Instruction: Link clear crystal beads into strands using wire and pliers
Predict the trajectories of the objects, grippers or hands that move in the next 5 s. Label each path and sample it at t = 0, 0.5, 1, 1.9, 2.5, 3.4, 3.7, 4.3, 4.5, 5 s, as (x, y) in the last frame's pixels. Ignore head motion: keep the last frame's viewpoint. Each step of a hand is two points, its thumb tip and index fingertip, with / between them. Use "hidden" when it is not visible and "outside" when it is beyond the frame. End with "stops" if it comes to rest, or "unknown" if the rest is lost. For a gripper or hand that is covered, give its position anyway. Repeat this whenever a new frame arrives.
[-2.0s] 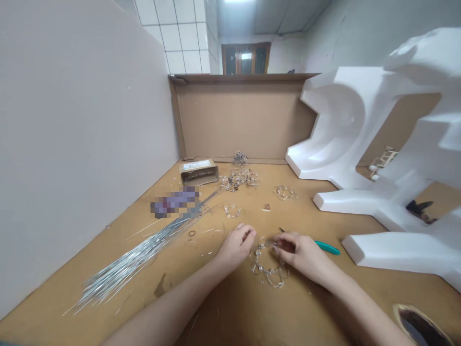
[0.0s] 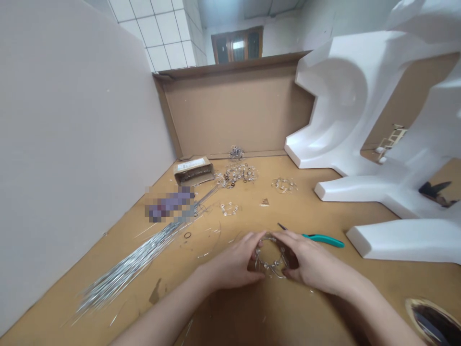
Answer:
wire-linked crystal bead strand: (270, 258) (268, 261) (267, 240) (269, 242) (265, 261) (261, 262) stops
short piece of silver wire: hidden hidden hidden hidden hidden (251, 215) (251, 220) (251, 232) (250, 237) (249, 231)
left hand: (264, 278)/(269, 234) (263, 271)/(275, 256) (264, 254)/(258, 241) (271, 254)/(257, 239) (270, 270)/(265, 248) (243, 228)/(249, 227) (253, 239)/(249, 245) (251, 230)/(250, 233) (249, 238)/(250, 238) (249, 233)/(247, 234)
right hand: (293, 269)/(270, 235) (273, 261)/(272, 259) (275, 247)/(271, 226) (274, 251)/(267, 223) (277, 208)/(276, 203) (266, 219)/(263, 222) (264, 236)/(263, 243) (252, 231)/(256, 228) (252, 240)/(253, 235) (249, 233)/(253, 235)

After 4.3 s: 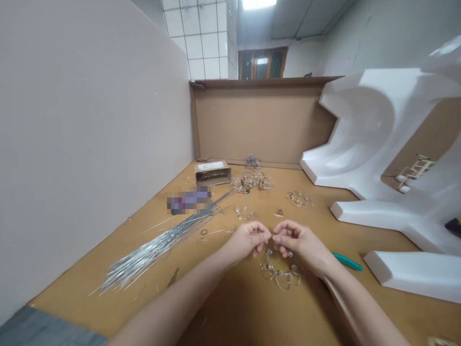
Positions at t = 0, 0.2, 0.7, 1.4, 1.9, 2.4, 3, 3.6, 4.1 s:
green-handled needle-nose pliers: (337, 258) (337, 258) (337, 258) (337, 258) (318, 262) (332, 252) (320, 250) (323, 248) (323, 243)
short piece of silver wire: (272, 237) (272, 242) (271, 236) (273, 239) (273, 247) (271, 248) (261, 245) (260, 242) (259, 239)
left hand: (271, 235)/(269, 239) (271, 242)/(270, 243) (272, 237)/(268, 239) (275, 238)/(271, 241) (275, 242)/(270, 244) (274, 243)/(269, 246) (268, 230)/(264, 236) (268, 230)/(262, 233) (265, 225)/(261, 231)
right hand: (273, 237)/(276, 235) (275, 244)/(274, 241) (272, 238)/(273, 241) (274, 241)/(276, 243) (330, 281)/(319, 250) (342, 256)/(333, 242) (329, 250)/(321, 236) (331, 249)/(323, 235) (332, 247)/(326, 231)

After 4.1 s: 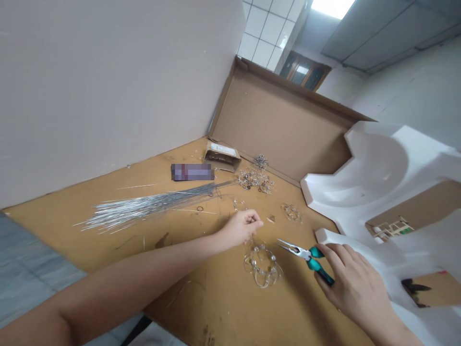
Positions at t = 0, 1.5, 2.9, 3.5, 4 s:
green-handled needle-nose pliers: (311, 258) (313, 275) (325, 273) (304, 271) (302, 272)
left hand: (265, 224)/(258, 228) (272, 258)/(265, 254) (272, 255)/(264, 259) stops
right hand: (317, 263)/(317, 249) (336, 274)/(317, 260) (341, 285)/(331, 263) (336, 278)/(311, 260) (332, 278)/(309, 261)

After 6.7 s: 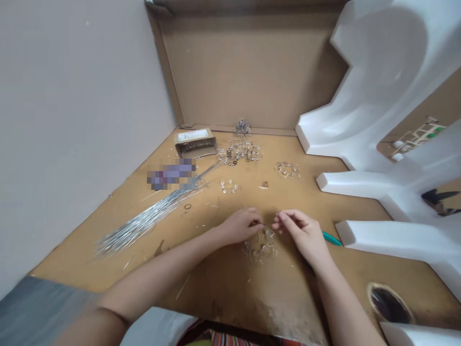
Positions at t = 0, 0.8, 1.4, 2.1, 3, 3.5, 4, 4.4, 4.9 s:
wire-linked crystal bead strand: (261, 244) (253, 246) (253, 245) (251, 248) (258, 242) (261, 238) (265, 239) (266, 238) (265, 244)
left hand: (262, 225)/(262, 228) (255, 230)/(260, 226) (254, 231)/(257, 228) (254, 232)/(259, 225) (258, 222)/(259, 222) (258, 219)/(257, 221) (260, 222)/(262, 225) (260, 224)/(264, 228) (259, 230)/(259, 235)
right hand: (278, 215)/(276, 220) (267, 222)/(266, 225) (273, 222)/(271, 225) (264, 233)/(263, 241) (270, 220)/(270, 217) (272, 231)/(277, 226) (276, 225)/(277, 221) (275, 224)/(278, 221) (273, 227)/(274, 227)

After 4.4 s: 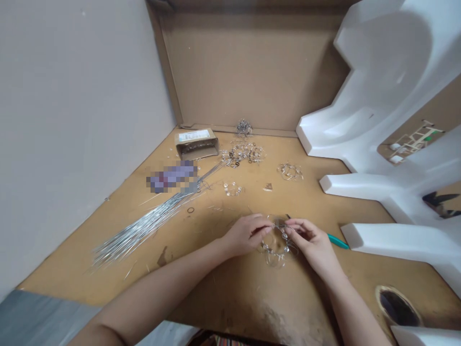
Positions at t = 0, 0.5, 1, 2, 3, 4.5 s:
green-handled needle-nose pliers: (331, 237) (331, 237) (331, 237) (305, 238) (314, 243) (309, 249)
wire-linked crystal bead strand: (276, 243) (274, 249) (276, 250) (268, 250) (265, 250) (264, 251)
left hand: (270, 229)/(273, 232) (268, 235)/(267, 240) (270, 238)/(268, 243) (268, 220)/(272, 229) (269, 222)/(272, 231) (268, 222)/(268, 231)
right hand: (285, 229)/(286, 225) (282, 231)/(282, 231) (281, 231)/(282, 230) (307, 247)/(308, 229) (340, 256)/(323, 239) (328, 257)/(320, 246)

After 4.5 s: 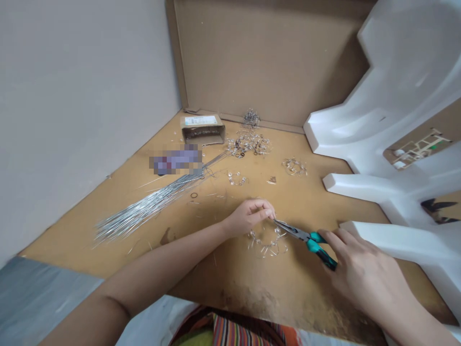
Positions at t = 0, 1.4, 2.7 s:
green-handled needle-nose pliers: (311, 240) (316, 247) (319, 258)
right hand: (327, 249)/(320, 239) (337, 262)/(328, 249) (327, 267)/(324, 258)

